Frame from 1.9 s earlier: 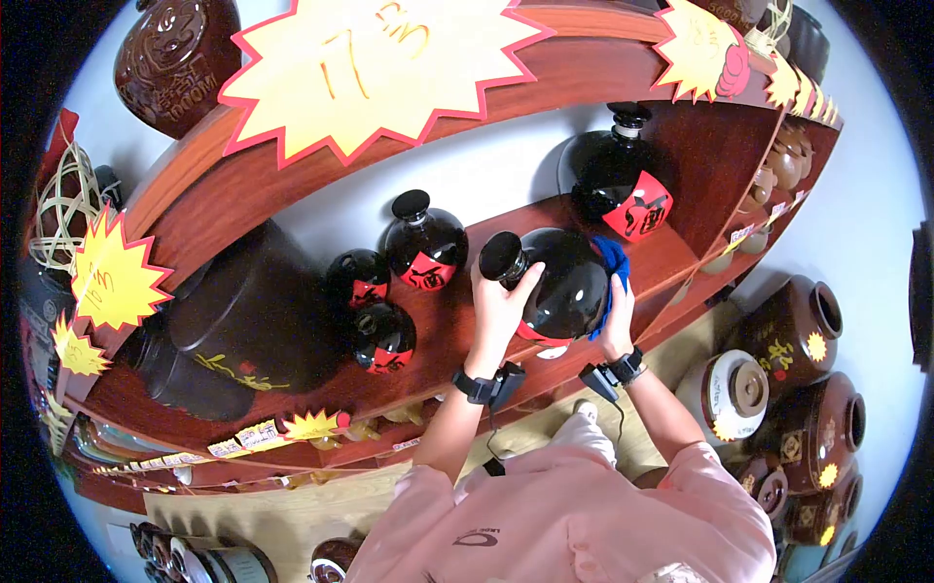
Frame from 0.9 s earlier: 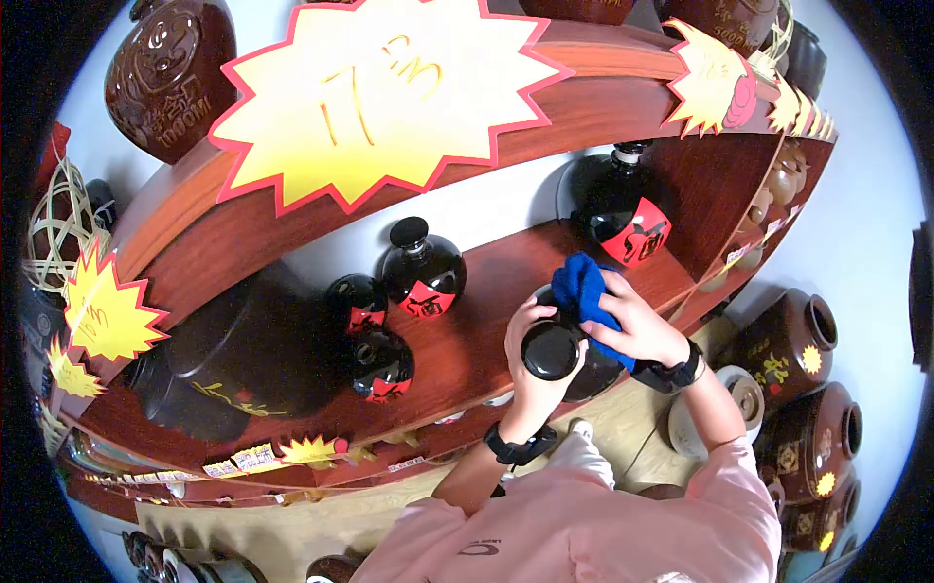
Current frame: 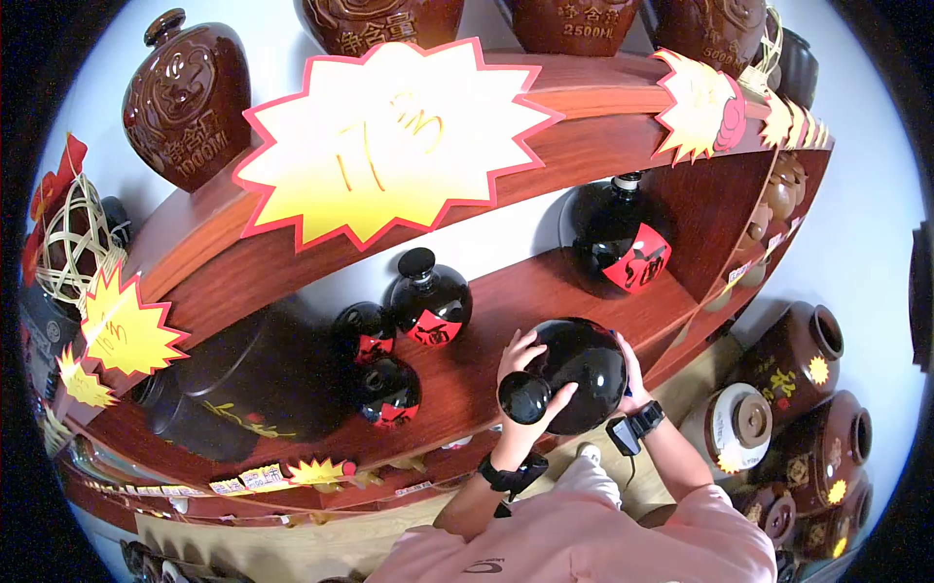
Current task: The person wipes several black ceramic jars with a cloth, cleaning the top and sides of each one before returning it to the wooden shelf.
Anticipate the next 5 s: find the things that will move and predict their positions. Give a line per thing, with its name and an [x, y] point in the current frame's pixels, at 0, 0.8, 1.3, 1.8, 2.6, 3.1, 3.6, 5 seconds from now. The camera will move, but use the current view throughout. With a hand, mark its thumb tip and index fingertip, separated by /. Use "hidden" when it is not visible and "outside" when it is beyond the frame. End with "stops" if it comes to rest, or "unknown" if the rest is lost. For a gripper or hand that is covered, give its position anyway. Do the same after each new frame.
medium black ceramic jar with red label: [572, 375] [547, 369] [544, 367] [547, 370] [556, 372] [563, 365] [564, 352] [555, 347]
blue cloth: [626, 382] [604, 344] [611, 379] [607, 366] [572, 326] [600, 312] [621, 341] [587, 305]
left hand: [570, 380]/[545, 348] [527, 373]/[508, 355] [516, 365]/[501, 357] [532, 376]/[511, 367] [569, 366]/[544, 350] [554, 358]/[539, 346] [556, 338]/[533, 319] [566, 319]/[527, 288]
right hand: [614, 334]/[584, 338] [622, 324]/[586, 325] [613, 354]/[597, 354] [608, 328]/[574, 337] [566, 370]/[565, 344] [607, 313]/[585, 311] [614, 331]/[596, 330] [585, 311]/[569, 304]

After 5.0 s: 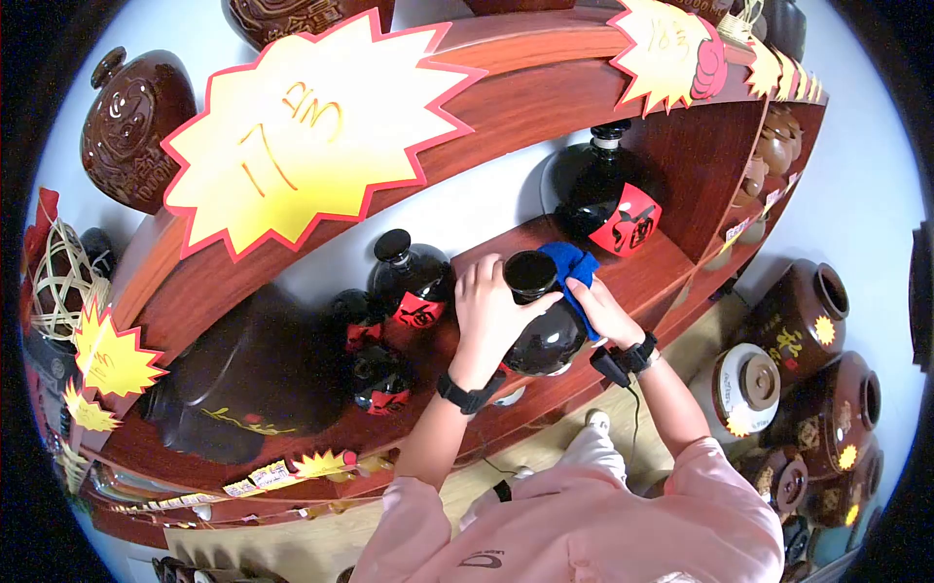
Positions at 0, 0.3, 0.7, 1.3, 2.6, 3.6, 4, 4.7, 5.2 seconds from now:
medium black ceramic jar with red label: [540, 321] [542, 307] [540, 308] [537, 308] [537, 304] [529, 311] [527, 313] [528, 310] [511, 315]
blue cloth: [572, 274] [591, 309] [592, 314] [590, 313] [591, 309] [585, 315] [583, 318] [586, 321] [560, 298]
left hand: [548, 291]/[505, 261] [575, 344]/[510, 289] [572, 347]/[512, 287] [546, 356]/[504, 277] unknown
right hand: [570, 280]/[553, 274] [584, 282]/[559, 282] [591, 287]/[566, 289] [590, 288]/[570, 293] [587, 308]/[576, 292] [582, 286]/[560, 289] [589, 285]/[565, 289] [590, 286]/[561, 284] [542, 331]/[538, 304]

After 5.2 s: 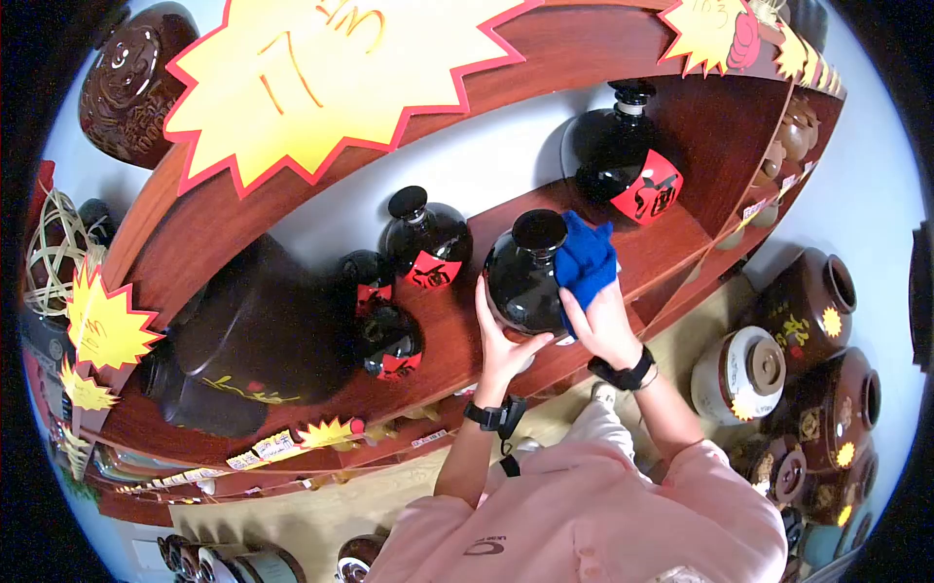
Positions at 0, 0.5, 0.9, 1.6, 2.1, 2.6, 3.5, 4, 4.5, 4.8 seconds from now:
medium black ceramic jar with red label: [531, 277] [541, 278] [535, 279] [540, 277] [527, 286] [538, 279] [551, 287] [551, 287] [555, 268] [554, 261]
blue cloth: [585, 259] [598, 297] [588, 248] [602, 238] [536, 235] [601, 259] [611, 285] stops
left hand: [553, 339]/[477, 277] [555, 336]/[481, 276] [553, 337]/[480, 277] [550, 338]/[475, 278] [554, 339]/[482, 277] [553, 336]/[481, 277] [582, 238]/[519, 235] [557, 248]/[528, 238] [534, 238]/[552, 219] [531, 229]/[549, 219]
right hand: [565, 294]/[562, 265] [603, 258]/[578, 256] [577, 257]/[567, 235] [603, 234]/[590, 217] [530, 280]/[523, 243] [593, 272]/[586, 247] [603, 266]/[601, 272] [604, 267]/[600, 272] [609, 268]/[607, 281] [608, 268]/[606, 277]

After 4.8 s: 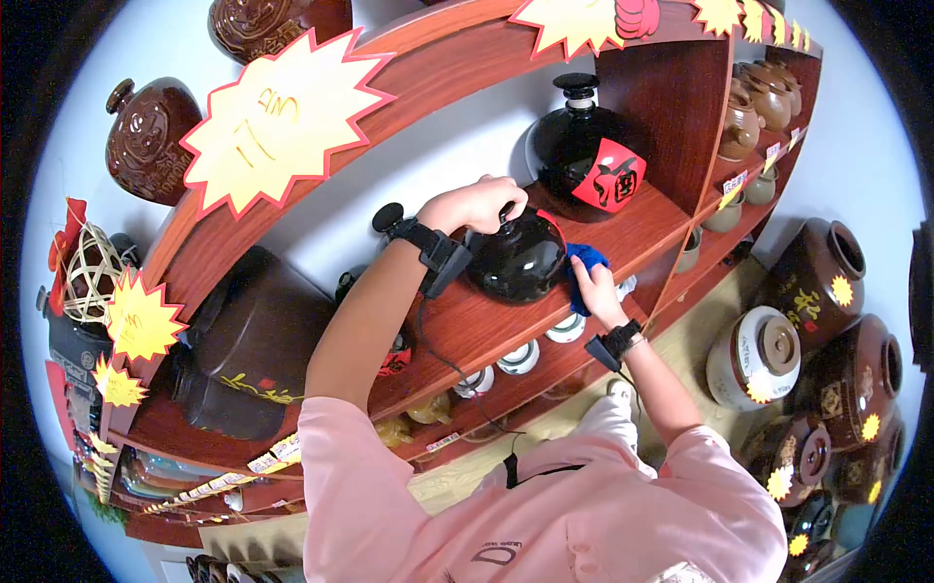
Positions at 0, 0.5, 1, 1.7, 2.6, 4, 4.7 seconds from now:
medium black ceramic jar with red label: [517, 254] [518, 254] [513, 246] [514, 244] [495, 213] [500, 197] [500, 197]
blue cloth: [585, 270] [584, 269] [582, 267] [581, 261] [580, 257] [620, 254] [644, 195]
left hand: [492, 227]/[507, 216] [508, 218]/[494, 210] [504, 220]/[506, 192] [510, 212]/[493, 188] [490, 185]/[476, 159] [569, 142]/[548, 131] [602, 113]/[580, 111]
right hand: [574, 255]/[576, 265] [572, 260]/[578, 271] [571, 263]/[570, 261] [568, 266]/[566, 259] [568, 266]/[568, 254] [625, 254]/[613, 242] [653, 169]/[633, 167]

